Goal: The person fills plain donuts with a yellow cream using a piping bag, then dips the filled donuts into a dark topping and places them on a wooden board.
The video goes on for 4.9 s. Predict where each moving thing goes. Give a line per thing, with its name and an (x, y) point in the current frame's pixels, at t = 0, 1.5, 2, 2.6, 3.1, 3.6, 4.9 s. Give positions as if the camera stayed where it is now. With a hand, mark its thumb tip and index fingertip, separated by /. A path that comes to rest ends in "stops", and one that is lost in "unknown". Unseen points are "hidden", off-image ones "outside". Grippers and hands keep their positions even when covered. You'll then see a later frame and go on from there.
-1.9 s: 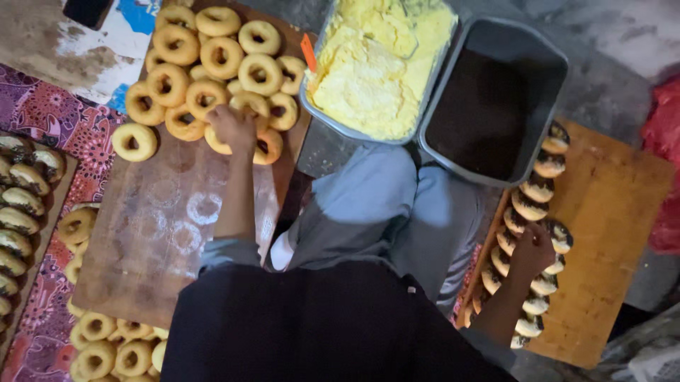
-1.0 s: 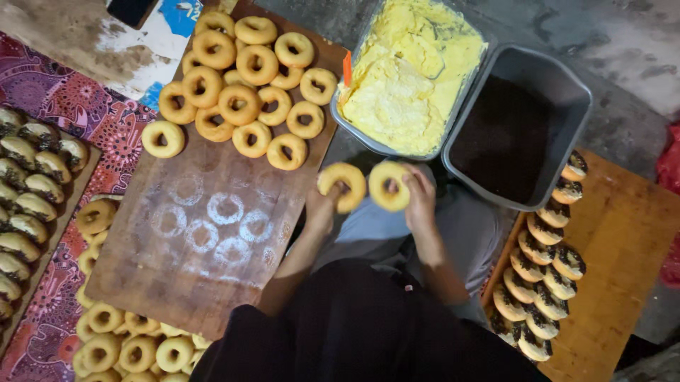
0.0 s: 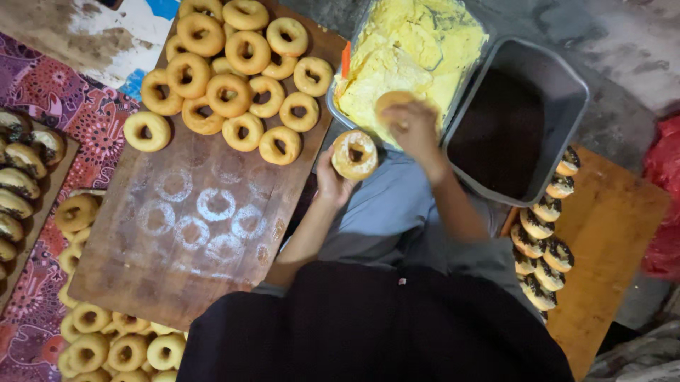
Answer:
ring donut: (395, 108) (365, 151) (449, 141) (514, 181) (572, 237) (567, 234) (567, 234)
ring donut: (354, 155) (348, 158) (386, 158) (396, 181) (397, 176) (423, 209) (598, 222)
left hand: (329, 144)/(351, 135) (329, 148)/(351, 139) (358, 148)/(383, 144) (373, 167)/(394, 168) (374, 160)/(395, 161) (414, 182)/(426, 186) (406, 172)/(423, 174)
right hand: (387, 125)/(382, 114) (373, 167)/(375, 147) (456, 159)/(457, 136) (546, 191)/(537, 176) (585, 252)/(596, 249) (479, 224)/(477, 211) (609, 239)/(615, 234)

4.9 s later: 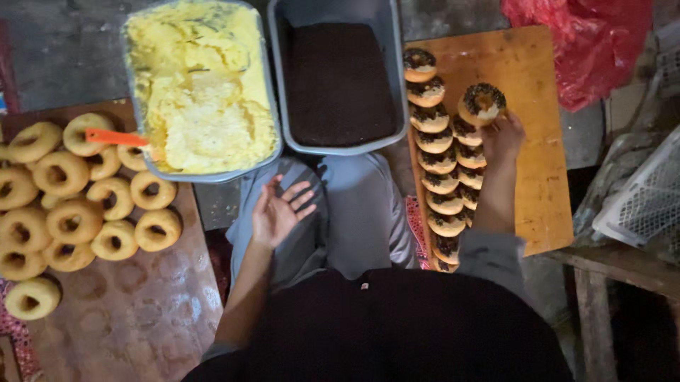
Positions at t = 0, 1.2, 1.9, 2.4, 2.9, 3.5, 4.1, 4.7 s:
ring donut: (481, 104) (460, 112) stops
ring donut: (157, 230) (157, 220) (222, 235) (204, 206) (202, 125) (185, 163) (213, 190) (259, 159)
ring donut: (153, 190) (153, 190) (214, 211) (201, 229) (194, 209) (190, 198) (195, 204) (234, 194)
left hand: (263, 186)/(280, 176) (161, 219)/(144, 240) (218, 229)/(198, 220) (188, 228)/(204, 208) (171, 210)/(187, 195) (171, 202)/(187, 180) (176, 210)/(190, 187) (212, 198)/(230, 176)
right hand: (497, 114)/(500, 106) (434, 135)/(431, 129) (274, 206)/(264, 184) (223, 218)/(207, 201) (217, 138)/(199, 131) (205, 179)/(185, 173) (226, 213)/(201, 205) (260, 198)/(238, 180)

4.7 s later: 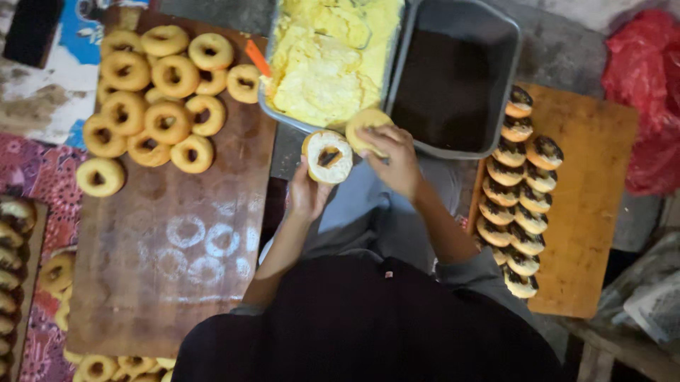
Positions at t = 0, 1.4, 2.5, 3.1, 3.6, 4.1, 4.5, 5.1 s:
ring donut: (369, 132) (549, 136) (540, 136) stops
ring donut: (327, 157) (351, 165) (418, 113) (545, 134) (548, 113) (540, 112) stops
left hand: (304, 155)/(323, 141) (329, 160)/(345, 152) (365, 151)/(382, 158) (352, 151)/(371, 154) (370, 139)/(391, 143) (372, 136)/(391, 140) (237, 206)/(241, 203) (194, 351)/(200, 359)
right hand: (353, 166)/(346, 143) (567, 140)/(575, 135) (413, 118)/(414, 107) (569, 145)/(563, 134) (562, 123)/(573, 116) (527, 144)/(573, 121) (555, 153)/(591, 147) (515, 179)/(531, 172)

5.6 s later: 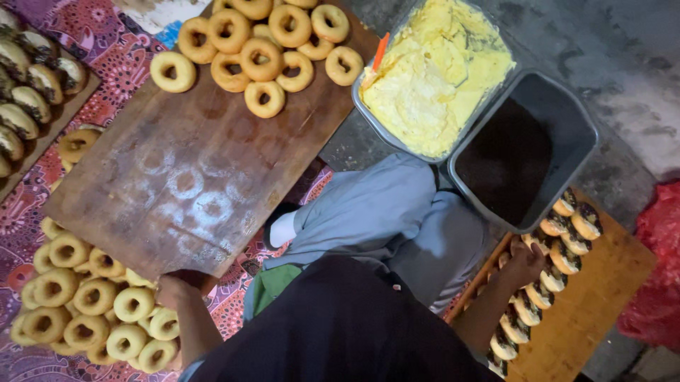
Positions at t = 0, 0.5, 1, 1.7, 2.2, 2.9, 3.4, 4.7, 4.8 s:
pale ring donut: (172, 72) (172, 72) (171, 78) (342, 64) (303, 143) (349, 168) (373, 155) (356, 149) (353, 153)
ring donut: (343, 66) (343, 66) (343, 66) (343, 66) (308, 134) (399, 126) (428, 85) (380, 130) (375, 151)
left hand: (160, 272)/(169, 274) (168, 249)/(161, 265) (165, 75)/(140, 84) (346, 66)/(333, 35) (303, 144)/(288, 136) (335, 152)/(346, 154) (379, 167)/(373, 155) (333, 135)/(360, 135) (336, 136)/(362, 135)
right hand: (525, 241)/(537, 238) (484, 226)/(496, 222) (481, 237)/(494, 234) (453, 228)/(463, 224) (422, 211)/(433, 199) (389, 145)/(395, 129) (424, 99)/(434, 83) (378, 153)/(386, 125) (374, 172)/(378, 143)

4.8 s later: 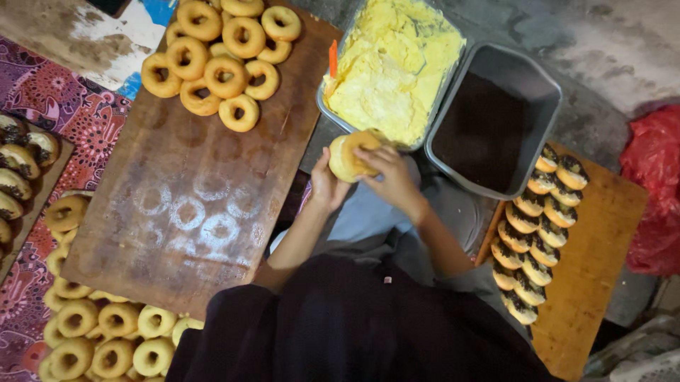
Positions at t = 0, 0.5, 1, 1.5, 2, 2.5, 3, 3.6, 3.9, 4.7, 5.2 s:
pale ring donut: (342, 160) (365, 178) (395, 180) (403, 182) (383, 174) (398, 190) (394, 180) (401, 182) (403, 186) (490, 141) (480, 167)
ring donut: (362, 153) (388, 164) (412, 190) (436, 188) (447, 151) (464, 147) (566, 307) (538, 353) (543, 348) (528, 351) (528, 351)
left hand: (323, 147)/(347, 141) (350, 158)/(376, 156) (397, 178)/(402, 173) (399, 182)/(412, 172) (370, 163)/(389, 164) (381, 172)/(402, 176) (387, 168)/(404, 169) (397, 169)/(413, 173) (399, 173)/(416, 176) (399, 173)/(411, 177) (397, 174)/(410, 177)
right hand: (366, 173)/(364, 145) (383, 187)/(385, 158) (420, 202)/(421, 186) (426, 207)/(438, 191) (452, 169)/(455, 148) (474, 160)/(477, 145) (571, 328)/(575, 314) (561, 375)/(553, 357) (575, 373)/(563, 365) (492, 144)/(489, 139) (501, 167)/(497, 160)

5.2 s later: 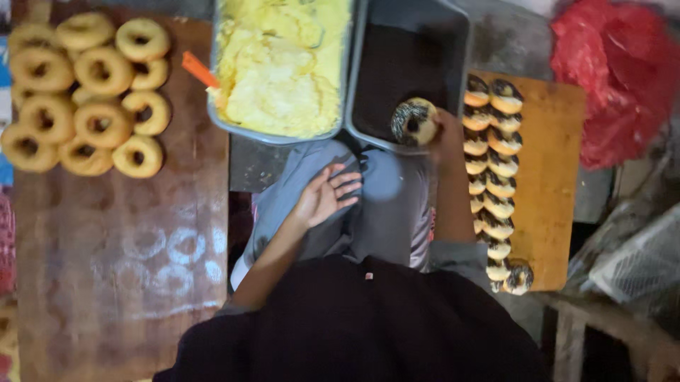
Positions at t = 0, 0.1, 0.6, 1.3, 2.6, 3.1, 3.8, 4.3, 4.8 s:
pale ring donut: (415, 122) (443, 144) (555, 248) (533, 256) stops
golden ring donut: (103, 122) (103, 122) (103, 122) (103, 122) (103, 122) (103, 122) (126, 133) (258, 186) (305, 198)
golden ring donut: (48, 118) (48, 118) (48, 118) (48, 118) (48, 118) (48, 118) (104, 130) (277, 189) (316, 195)
left hand: (325, 169)/(342, 166) (326, 169)/(343, 165) (334, 163)/(352, 159) (338, 165)/(354, 162) (315, 169)/(329, 164) (98, 145)/(73, 162) (122, 132)/(73, 141) (273, 193)/(255, 182) (291, 193)/(304, 188)
right hand: (434, 116)/(429, 109) (469, 147)/(462, 136) (569, 259)/(572, 250) (562, 259)/(561, 253) (434, 191)/(418, 187) (409, 187)/(394, 174) (379, 183)/(368, 168) (330, 208)/(327, 197) (321, 201)/(328, 176)

